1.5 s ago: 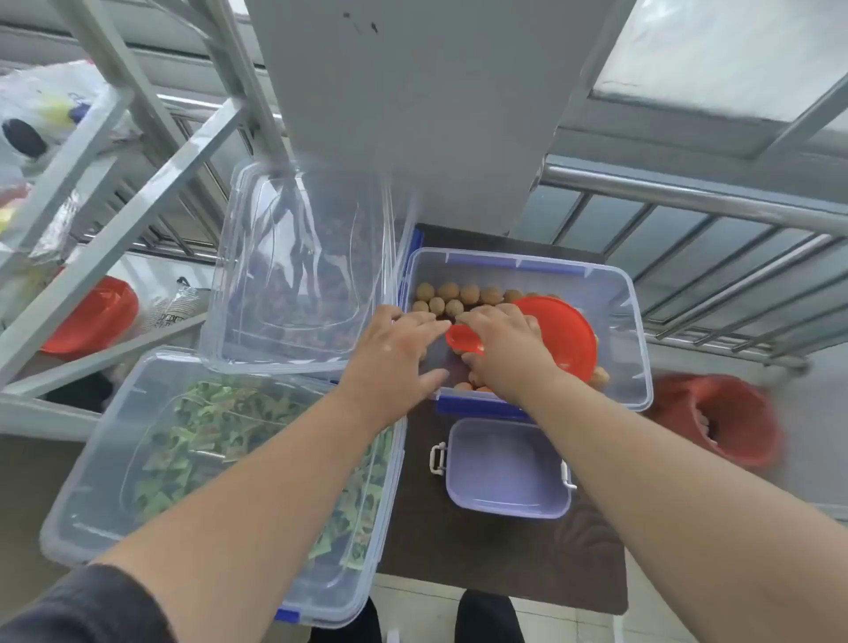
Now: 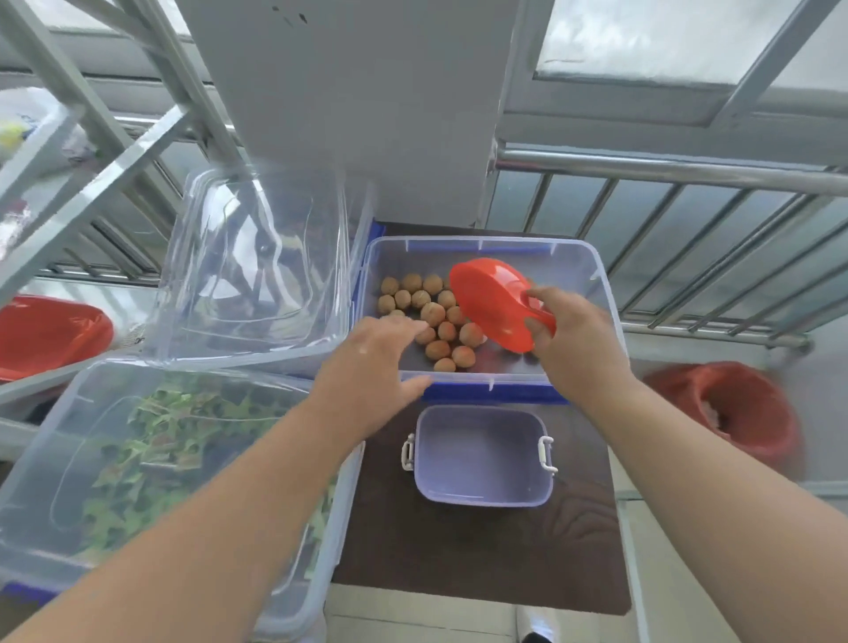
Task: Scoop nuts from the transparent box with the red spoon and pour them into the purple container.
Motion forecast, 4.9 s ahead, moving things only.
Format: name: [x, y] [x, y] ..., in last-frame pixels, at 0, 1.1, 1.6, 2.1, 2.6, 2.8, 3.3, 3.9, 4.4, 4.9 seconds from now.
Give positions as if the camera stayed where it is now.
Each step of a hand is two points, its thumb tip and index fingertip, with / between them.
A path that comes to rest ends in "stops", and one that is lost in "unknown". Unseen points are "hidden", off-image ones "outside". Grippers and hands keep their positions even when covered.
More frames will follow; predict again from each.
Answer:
red plastic scoop: [496, 304] [452, 324] [439, 336] [441, 334] [490, 335] [483, 358] [519, 379] [532, 395] [522, 399] [535, 377]
scoopful of walnuts: hidden hidden hidden [418, 327] [458, 323] [459, 345] [495, 370] [510, 388] [472, 433] [458, 462]
left hand: [430, 380]/[422, 323] [412, 390]/[411, 318] [405, 393]/[399, 325] [403, 392]/[392, 336] [417, 391]/[400, 304] [428, 405]/[429, 324] [431, 420]/[438, 331] [396, 382]/[410, 370] [393, 384]/[408, 374] [397, 389]/[409, 381]
right hand: [531, 322]/[527, 298] [479, 314]/[489, 319] [475, 328]/[474, 340] [480, 327]/[473, 334] [558, 338]/[536, 345] [551, 376]/[531, 378] [555, 437]/[566, 394] [560, 460]/[599, 393] [556, 464]/[592, 402] [558, 441]/[603, 388]

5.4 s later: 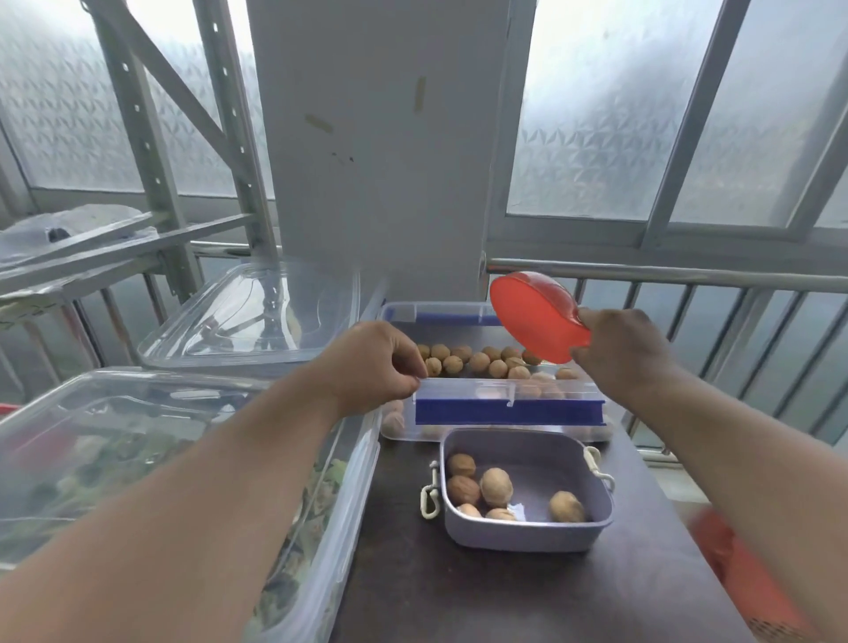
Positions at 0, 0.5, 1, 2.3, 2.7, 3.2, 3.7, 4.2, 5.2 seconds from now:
red plastic scoop: [537, 316] [521, 339] [470, 351] [529, 306] [555, 334] [536, 406] [574, 323] [557, 322] [451, 352]
scoopful of walnuts: hidden hidden hidden [499, 340] [540, 377] [499, 479] hidden hidden hidden
left hand: [417, 381]/[431, 380] [416, 381]/[429, 384] [407, 381]/[421, 384] [438, 392]/[418, 294] [436, 389]/[425, 307] [415, 396]/[435, 376] [410, 389]/[423, 383] [410, 385]/[426, 378] [410, 386]/[416, 371]
right hand: [583, 348]/[577, 331] [546, 374]/[571, 367] [495, 390]/[513, 381] [551, 372]/[583, 261] [594, 417]/[629, 286] [599, 493]/[598, 385] [584, 405]/[651, 300] [618, 336]/[556, 269] [483, 379]/[454, 328]

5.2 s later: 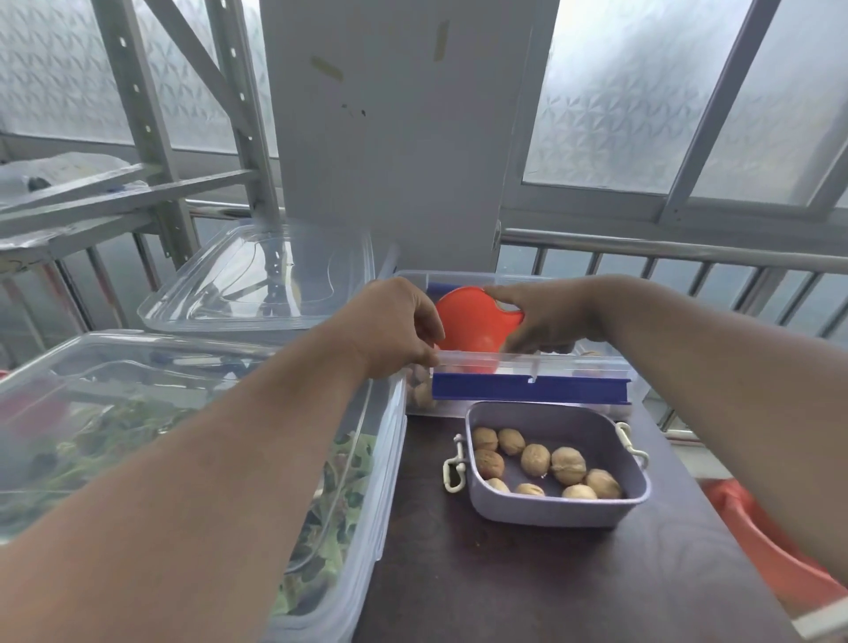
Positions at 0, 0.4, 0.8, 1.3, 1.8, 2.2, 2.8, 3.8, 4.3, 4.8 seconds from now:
red plastic scoop: [472, 323] [482, 318] [540, 296] [647, 351] [626, 406] [608, 416] [599, 409] [597, 356] [538, 285] [503, 308]
scoopful of walnuts: hidden [449, 341] [501, 311] [592, 373] [583, 428] [566, 458] [561, 459] hidden hidden hidden
left hand: [434, 358]/[440, 342] [436, 359]/[437, 313] [454, 357]/[453, 309] [444, 359]/[447, 352] [452, 356]/[450, 353] [450, 356]/[449, 350] [450, 355]/[450, 351] [450, 357]/[451, 352] [450, 360]/[450, 361] [431, 360]/[443, 356]
right hand: [506, 352]/[475, 299] [512, 340]/[496, 311] [583, 326]/[572, 269] [702, 431]/[704, 312] [661, 492]/[719, 360] [638, 523]/[695, 388] [637, 509]/[673, 375] [626, 467]/[691, 342] [582, 309]/[547, 230] [531, 323]/[504, 252]

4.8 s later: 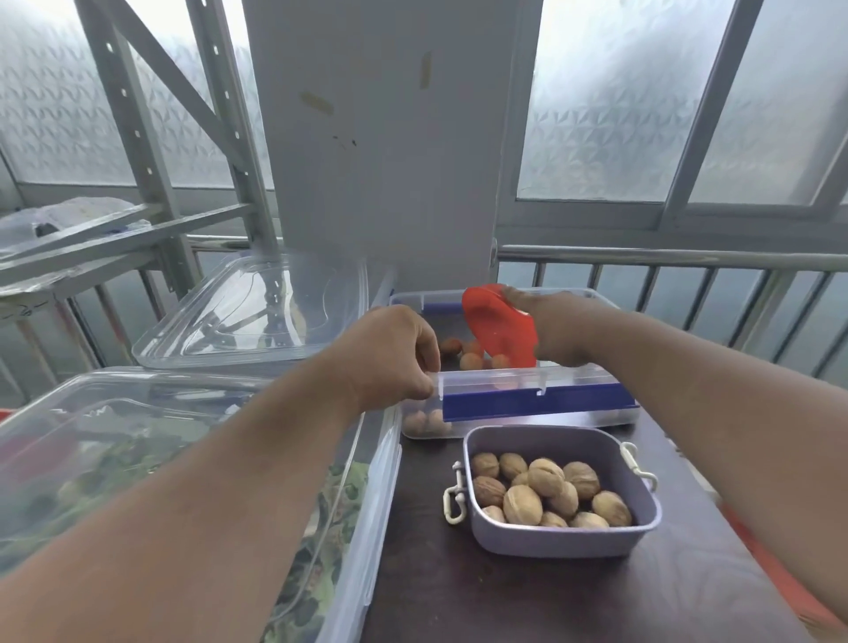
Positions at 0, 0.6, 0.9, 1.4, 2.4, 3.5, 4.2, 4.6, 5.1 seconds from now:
red plastic scoop: [500, 326] [471, 346] [490, 337] [536, 335] [598, 402] [581, 431] [628, 354] [576, 290] [483, 325]
scoopful of walnuts: hidden [437, 370] [464, 359] [504, 359] [548, 427] [508, 486] hidden hidden hidden
left hand: [424, 385]/[437, 380] [411, 393]/[418, 382] stops
right hand: [529, 341]/[497, 271] [505, 379]/[487, 348] [525, 367]/[513, 333] [566, 367]/[567, 332] [640, 492]/[668, 373] [639, 581]/[641, 418] [641, 437]/[704, 330] [598, 339]/[621, 248] [546, 324]/[483, 281]

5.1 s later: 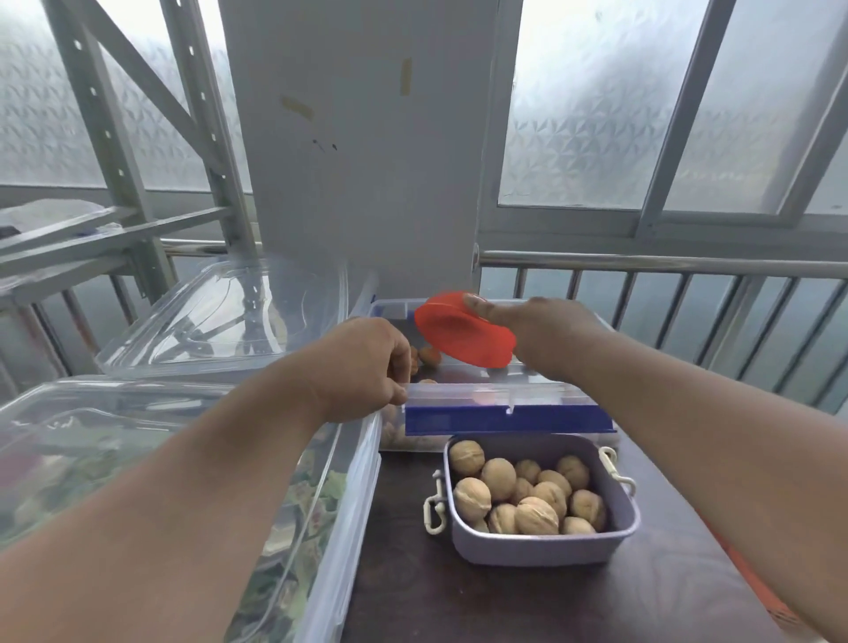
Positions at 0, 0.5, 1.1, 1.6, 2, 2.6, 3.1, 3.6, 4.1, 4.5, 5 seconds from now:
red plastic scoop: [464, 330] [447, 343] [450, 354] [474, 335] [545, 322] [608, 415] [601, 422] [613, 405] [605, 363] [552, 296] [474, 310]
scoopful of walnuts: hidden hidden hidden [449, 359] [508, 345] [569, 452] [567, 474] hidden hidden hidden hidden
right hand: [526, 329]/[463, 287] [485, 368]/[455, 301] [482, 387]/[461, 332] [515, 372]/[509, 344] [584, 371]/[581, 296] [648, 513]/[702, 368] [663, 544]/[688, 404] [670, 530]/[709, 399] [646, 477]/[714, 338] [578, 341]/[596, 239] [532, 323]/[489, 257]

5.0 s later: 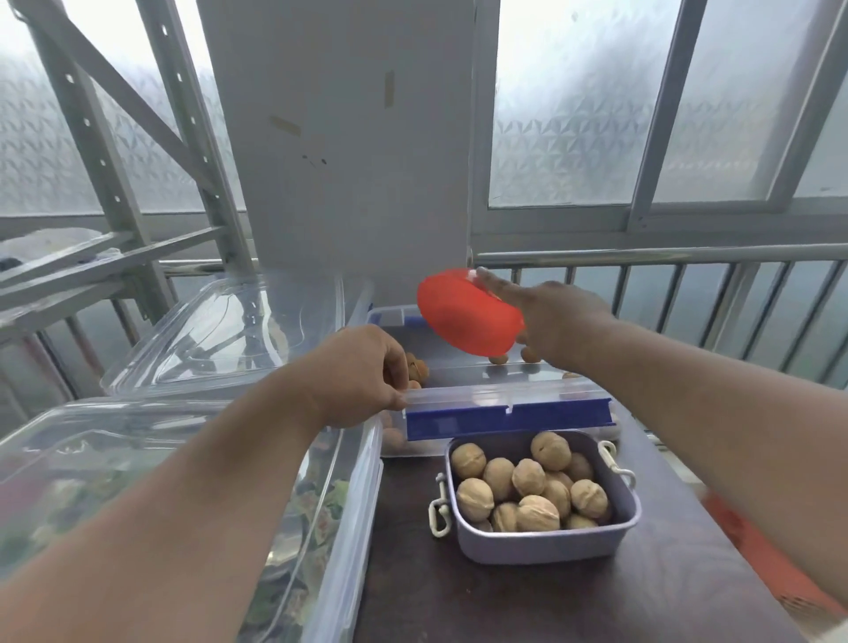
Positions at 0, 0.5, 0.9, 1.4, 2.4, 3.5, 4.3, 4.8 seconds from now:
red plastic scoop: [468, 313] [433, 348] [450, 364] [445, 359] [565, 377] [554, 420] [555, 307] [466, 335]
scoopful of walnuts: hidden hidden hidden [417, 380] [532, 414] [539, 496] hidden hidden
right hand: [526, 323]/[479, 260] [463, 373]/[453, 332] [472, 388]/[471, 376] [462, 382]/[457, 361] [615, 456]/[620, 337] [618, 552]/[618, 406] [573, 351]/[598, 268] [504, 351]/[474, 287]

